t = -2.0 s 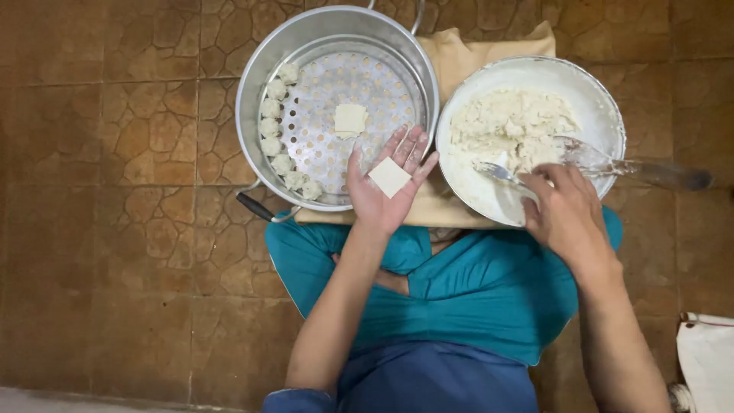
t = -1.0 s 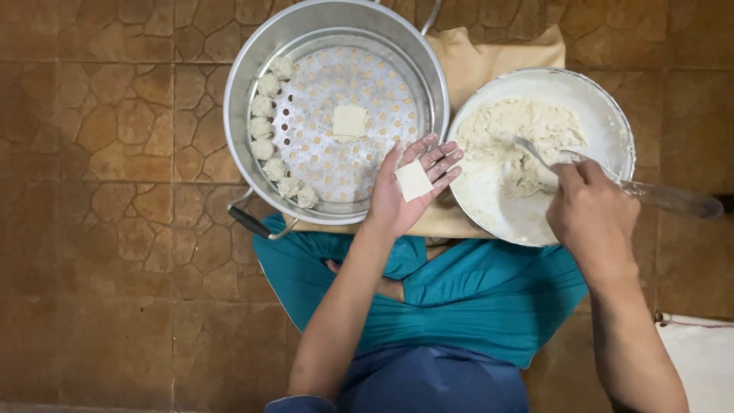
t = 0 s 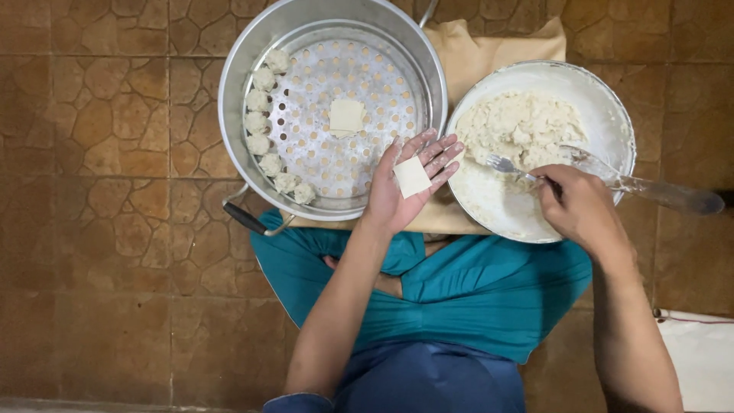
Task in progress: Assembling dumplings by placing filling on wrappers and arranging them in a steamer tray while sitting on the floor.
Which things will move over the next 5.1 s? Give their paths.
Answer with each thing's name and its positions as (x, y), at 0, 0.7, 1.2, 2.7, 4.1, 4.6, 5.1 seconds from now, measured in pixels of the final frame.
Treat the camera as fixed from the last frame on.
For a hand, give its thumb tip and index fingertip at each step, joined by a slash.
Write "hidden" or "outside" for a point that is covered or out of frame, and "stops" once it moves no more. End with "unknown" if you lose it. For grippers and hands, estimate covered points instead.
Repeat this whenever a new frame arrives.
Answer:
metal fork: (523, 174) (512, 209) (497, 220) (533, 245) (531, 236) (521, 239) (559, 193)
square dumpling wrapper: (412, 177) (428, 199) (452, 221) (457, 260) (449, 231) (448, 230) (433, 221)
left hand: (399, 139)/(434, 133) (415, 155)/(461, 153) (416, 182)/(476, 178) (446, 246)/(474, 258) (432, 226)/(457, 220) (431, 228)/(446, 245) (417, 221)/(443, 204)
right hand: (546, 187)/(532, 176) (543, 222)/(520, 214) (547, 230)/(514, 225) (597, 243)/(547, 235) (589, 247)/(542, 226) (575, 247)/(528, 226) (607, 230)/(581, 214)

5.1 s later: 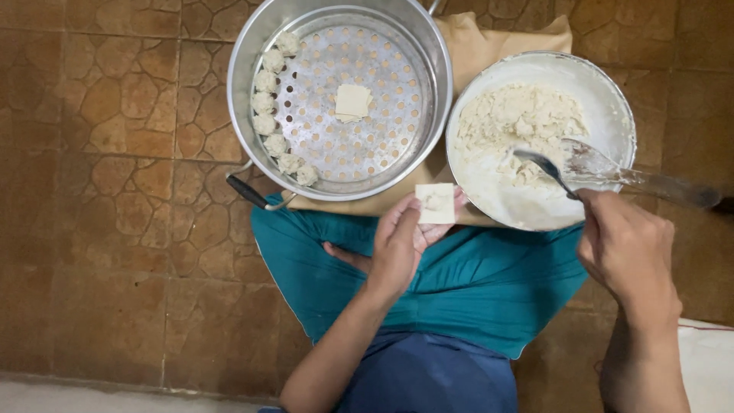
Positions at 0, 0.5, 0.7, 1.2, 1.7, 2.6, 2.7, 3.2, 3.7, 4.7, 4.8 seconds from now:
metal fork: (561, 182) (527, 146) (511, 140) (511, 154) (525, 198) (507, 220) (508, 221) (529, 216) (529, 214) (527, 231) (538, 233)
square dumpling wrapper: (435, 203) (425, 178) (425, 178) (424, 187) (435, 194) (455, 247) (455, 249) (452, 239) (441, 214) stops
left hand: (419, 201)/(446, 187) (413, 178)/(435, 162) (411, 176)/(434, 161) (410, 186)/(431, 169) (417, 195)/(416, 182) (437, 236)/(451, 221) (443, 238)/(466, 231) (434, 227)/(446, 212) (425, 206)/(451, 191) stops
right hand: (607, 219)/(581, 203) (561, 171)/(551, 171) (545, 163)/(537, 166) (531, 163)/(523, 157) (557, 201)/(534, 201) (549, 201)/(513, 208) (554, 201)/(515, 208) (588, 194)/(548, 198) (580, 207)/(547, 205) (575, 228)/(545, 222) (582, 230)/(559, 223)

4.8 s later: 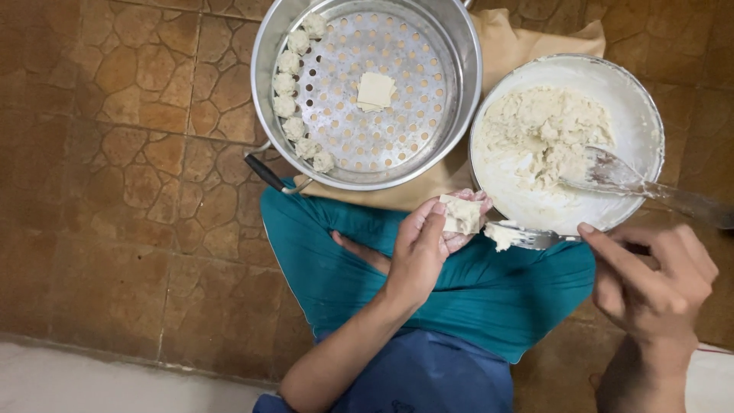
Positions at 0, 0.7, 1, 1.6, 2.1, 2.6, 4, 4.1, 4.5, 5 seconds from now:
metal fork: (560, 237) (546, 227) (552, 232) (544, 230) (562, 247) (544, 248) (567, 159) (566, 163) (561, 197) (530, 216)
square dumpling wrapper: (460, 215) (472, 217) (475, 220) (468, 211) (467, 214) (466, 216) (448, 196) (447, 195) (454, 198) (464, 219)
left hand: (444, 206)/(469, 191) (455, 211)/(442, 243) (458, 210)/(483, 226) (452, 207)/(440, 236) (451, 213)/(478, 203) (446, 212)/(437, 246) (432, 194)/(456, 195) (432, 194)/(454, 199) (437, 195)/(463, 191) (445, 210)/(426, 238)
right hand: (606, 238)/(583, 229) (599, 228)/(563, 219) (595, 223)/(569, 222) (598, 237)/(560, 227) (617, 252)/(578, 240) (597, 251)/(558, 240) (589, 168)/(580, 168) (585, 169)/(579, 170) (584, 198)/(571, 203) (582, 208)/(539, 209)

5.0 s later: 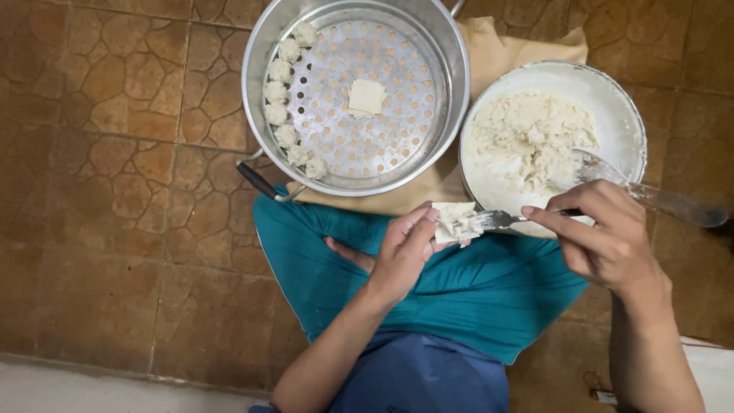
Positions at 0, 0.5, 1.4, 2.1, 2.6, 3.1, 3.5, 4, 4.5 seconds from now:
metal fork: (520, 218) (534, 222) (550, 223) (557, 237) (534, 228) (553, 235) (535, 227) (546, 242) (533, 231)
left hand: (436, 214)/(418, 243) (441, 222)/(432, 250) (436, 225)/(432, 259) (426, 219)/(420, 256) (432, 225)/(421, 262) (431, 222)/(428, 253) stops
right hand: (569, 209)/(528, 212) (595, 211)/(546, 213) (610, 215)/(567, 214) (600, 231)/(570, 228) (595, 218)/(544, 218) (615, 219)/(581, 220) (596, 216)/(555, 213) (612, 229)/(578, 217) (584, 216)/(548, 217)

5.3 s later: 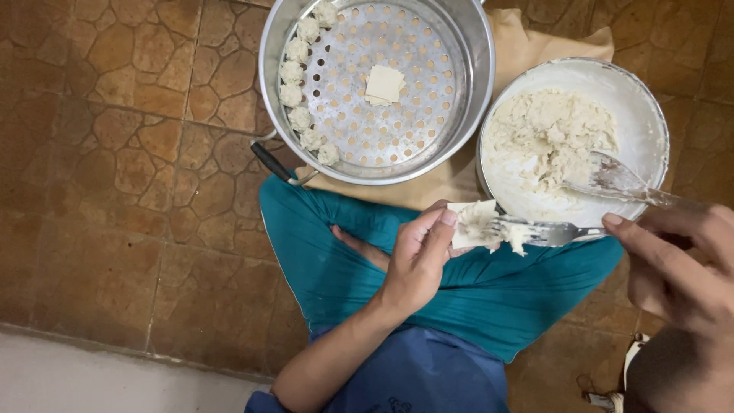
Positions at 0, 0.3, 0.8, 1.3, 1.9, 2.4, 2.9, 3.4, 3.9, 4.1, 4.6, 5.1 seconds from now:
metal fork: (583, 232) (581, 226) (554, 215) (553, 206) (560, 212) (547, 220) (586, 202) (579, 180) (553, 191) (541, 198) (543, 192) (563, 203)
square dumpling wrapper: (473, 224) (468, 217) (471, 219) (469, 224) (464, 214) (465, 214) (462, 217) (452, 200) (445, 200) (446, 199) (456, 199) (463, 199)
left hand: (450, 215)/(443, 251) (445, 210)/(436, 243) (450, 210)/(434, 243) (449, 213)/(437, 245) (441, 208)/(433, 243) (444, 206)/(436, 239) (438, 207)/(429, 238) (434, 200)/(441, 225) (425, 201)/(443, 195) (430, 197)/(447, 189) (438, 192)/(448, 183) (447, 196)/(467, 189)
right hand: (650, 224)/(609, 221) (637, 224)/(602, 217) (604, 201)/(583, 207) (634, 204)/(572, 192) (626, 213)/(579, 207) (613, 216)/(567, 210) (659, 208)/(616, 198) (623, 196)/(597, 180) (569, 207)/(558, 200) (551, 209)/(546, 206) (546, 192)/(542, 176) (485, 202)/(487, 185)

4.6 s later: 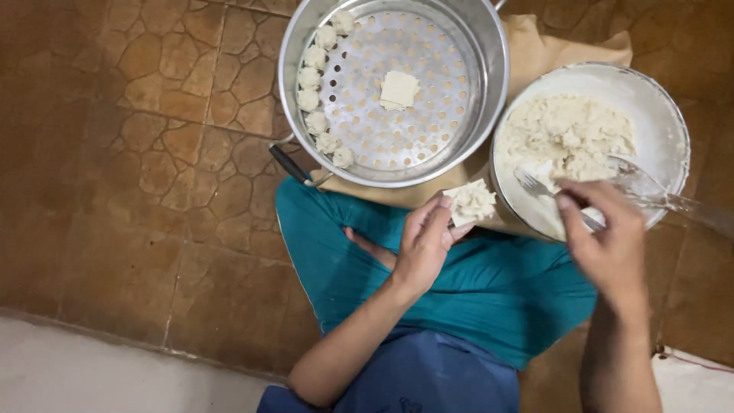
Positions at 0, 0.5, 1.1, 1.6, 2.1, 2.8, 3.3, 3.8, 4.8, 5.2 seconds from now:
metal fork: (555, 197) (575, 207) stops
square dumpling wrapper: (468, 203) (475, 203) (461, 217) (458, 220) (453, 227) (444, 218) (443, 223) (445, 222) (441, 226) (438, 225)
left hand: (449, 196)/(460, 187) (458, 200)/(478, 194) (456, 179)/(502, 164) (447, 193)/(474, 161) (438, 199)/(450, 157) (434, 195)/(447, 162) (437, 202)/(444, 164) (441, 201)/(462, 164) (435, 211)/(450, 173) (431, 208)/(445, 183)
right hand: (559, 197)/(555, 181) (496, 206)/(499, 190) (480, 212)/(472, 208) (494, 225)/(487, 224) (473, 223)/(467, 216) (465, 236)/(467, 202) (461, 225)/(468, 202) (466, 219)/(466, 214) (458, 239)/(467, 233) (454, 235)/(458, 229)

